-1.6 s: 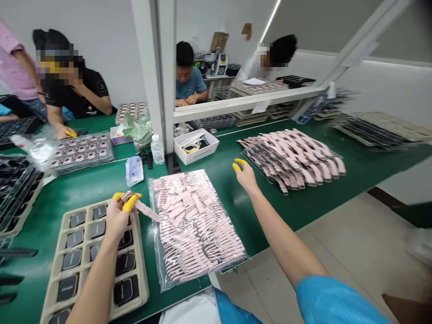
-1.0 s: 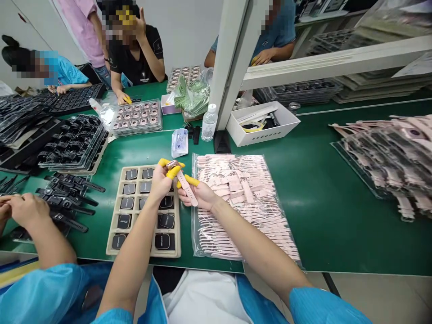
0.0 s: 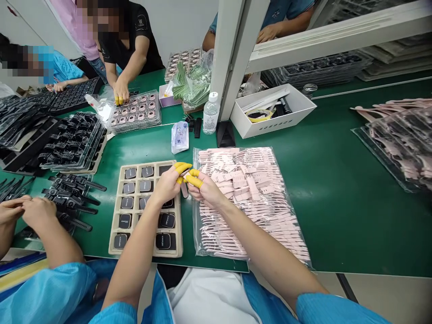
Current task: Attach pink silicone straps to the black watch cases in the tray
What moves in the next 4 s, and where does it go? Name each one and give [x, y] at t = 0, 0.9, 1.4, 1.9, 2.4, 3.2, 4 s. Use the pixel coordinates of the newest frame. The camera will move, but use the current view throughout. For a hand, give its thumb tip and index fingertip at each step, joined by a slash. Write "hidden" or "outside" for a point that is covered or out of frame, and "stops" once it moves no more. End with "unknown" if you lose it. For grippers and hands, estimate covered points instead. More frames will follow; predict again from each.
watch case with pink strap: [184, 172] [184, 172] [186, 174] [163, 166] [164, 171] stops
black watch case: [147, 171] [147, 171] [147, 171] hidden hidden [146, 173] [181, 180]
pink buckle strap: [189, 177] [192, 176] [194, 177] [181, 172] stops
pink silicone strap: hidden hidden hidden hidden hidden [217, 186] [187, 184]
left hand: [179, 177]/[192, 166] [185, 177]/[193, 168] [185, 179]/[192, 167] [150, 168]/[156, 167] [152, 165]/[155, 163] [144, 173]/[144, 171] [180, 184]/[190, 173]
right hand: [185, 175]/[189, 179] [188, 173]/[193, 178] [189, 172]/[193, 177] [189, 176]/[188, 178] [190, 175]/[187, 174] [209, 179]/[208, 177] [185, 184]/[187, 189]

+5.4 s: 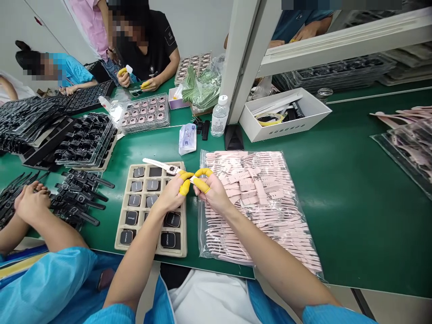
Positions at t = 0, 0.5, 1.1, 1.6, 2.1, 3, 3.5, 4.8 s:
black watch case: [188, 179] [187, 181] [179, 172] [136, 165] [186, 177] [190, 179] [188, 182] [155, 171]
pink silicone strap: [194, 180] [193, 181] [197, 194] [163, 176] [172, 183] [189, 198] [189, 202] hidden
left hand: [189, 183]/[196, 177] [189, 183]/[197, 178] [186, 175]/[183, 171] [146, 159]/[142, 161] [182, 183]/[192, 169] [188, 184]/[197, 172] [189, 185]/[196, 174] [146, 167]/[147, 165]
right hand: [192, 178]/[197, 177] [192, 179]/[197, 177] [190, 177]/[187, 188] [188, 186]/[191, 191] [188, 184]/[192, 186] [192, 180]/[196, 184] [190, 181]/[194, 185] [229, 183]/[229, 175]

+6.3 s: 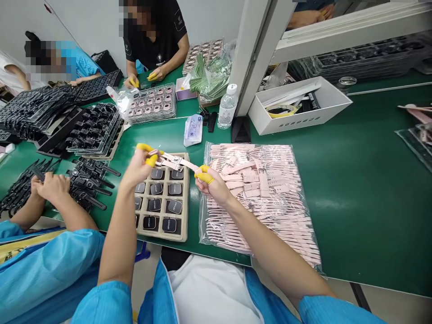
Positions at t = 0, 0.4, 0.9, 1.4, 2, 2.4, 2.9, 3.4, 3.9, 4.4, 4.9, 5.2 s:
black watch case: [153, 154] [193, 172] [194, 172] [193, 171] [193, 171] [174, 159] [185, 163] [193, 169] stops
pink silicone strap: [190, 166] [196, 177] [197, 177] [198, 178] [199, 179] [192, 174] [194, 186] stops
left hand: [158, 157]/[157, 153] [189, 178]/[202, 168] [188, 179]/[201, 167] [191, 177]/[202, 165] [193, 179]/[199, 168] [179, 161]/[176, 159] [186, 166]/[187, 159] [188, 173]/[199, 164] stops

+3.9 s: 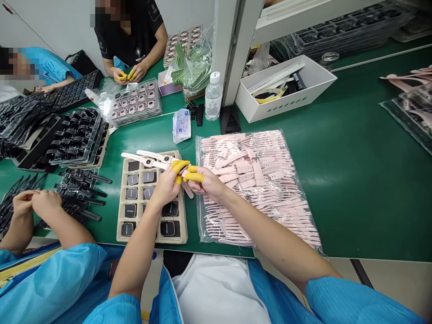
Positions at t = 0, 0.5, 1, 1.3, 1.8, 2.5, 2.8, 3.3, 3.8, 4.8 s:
black watch case: [182, 170] [182, 170] [182, 169] [182, 168] [182, 173] [181, 170] [167, 164] [161, 169] [159, 170] [132, 166]
pink silicone strap: [188, 189] [187, 189] [186, 188] [185, 187] [185, 194] [182, 200] [175, 194] hidden hidden hidden
pink buckle strap: [187, 173] [188, 173] [188, 171] [188, 171] [190, 173] [190, 171] [183, 164] [173, 171] [171, 171] [146, 170]
left hand: [180, 173]/[189, 163] [180, 173]/[189, 163] [180, 174]/[189, 162] [180, 174]/[188, 162] [183, 177]/[191, 164] [180, 175]/[185, 161] [170, 166]/[171, 155] [147, 174]/[150, 171] [132, 177]/[137, 173] [125, 163]/[124, 163]
right hand: [184, 174]/[187, 178] [185, 174]/[188, 177] [184, 173]/[187, 177] [185, 172]/[188, 175] [184, 172]/[190, 176] [182, 173]/[187, 175] [182, 171]/[184, 173] [182, 176]/[187, 181] [185, 176]/[185, 174] [217, 170]/[217, 167]

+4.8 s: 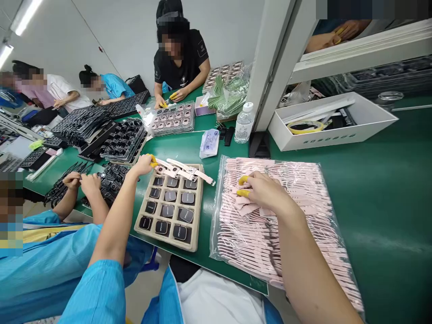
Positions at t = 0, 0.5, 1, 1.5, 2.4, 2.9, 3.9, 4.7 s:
black watch case: [190, 184] [190, 184] [190, 182] [215, 178] [205, 173] [209, 176] [212, 180] [213, 180]
pink silicone strap: [244, 187] [240, 187] [236, 184] [224, 188] [227, 183] [216, 181] stops
left hand: [156, 165]/[155, 165] [189, 188]/[190, 185] [189, 186]/[189, 187] [218, 184]/[218, 179] [211, 175]/[207, 171] [209, 184]/[213, 173] [207, 184]/[219, 175] [207, 183]/[221, 174]
right hand: [240, 189]/[240, 186] [237, 184]/[238, 185] [225, 179]/[228, 182] [224, 179]/[226, 189] [226, 175]/[226, 175] [214, 178]/[217, 179] [213, 182]/[215, 186] [212, 181]/[215, 186]

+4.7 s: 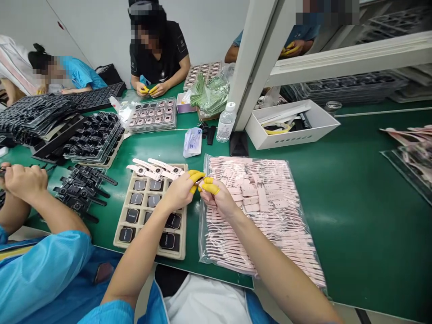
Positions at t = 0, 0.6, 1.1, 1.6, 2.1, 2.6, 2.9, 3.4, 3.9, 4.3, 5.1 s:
black watch case: [199, 182] [199, 181] [200, 182] [198, 186] [200, 188] [199, 185] [198, 187] [199, 187] [199, 185] [199, 186] [151, 166]
pink silicone strap: [203, 185] [204, 186] [205, 186] [205, 194] [205, 195] [205, 191] [204, 193] [204, 195] [204, 192] [204, 194] [178, 179]
left hand: [194, 185]/[207, 175] [193, 186]/[207, 174] [199, 187]/[206, 176] [199, 193]/[199, 185] [197, 194]/[197, 188] [196, 189]/[203, 182] [196, 192]/[199, 188] [197, 194]/[199, 188] [198, 190]/[202, 185] [199, 192]/[201, 187] [159, 159]/[157, 162]

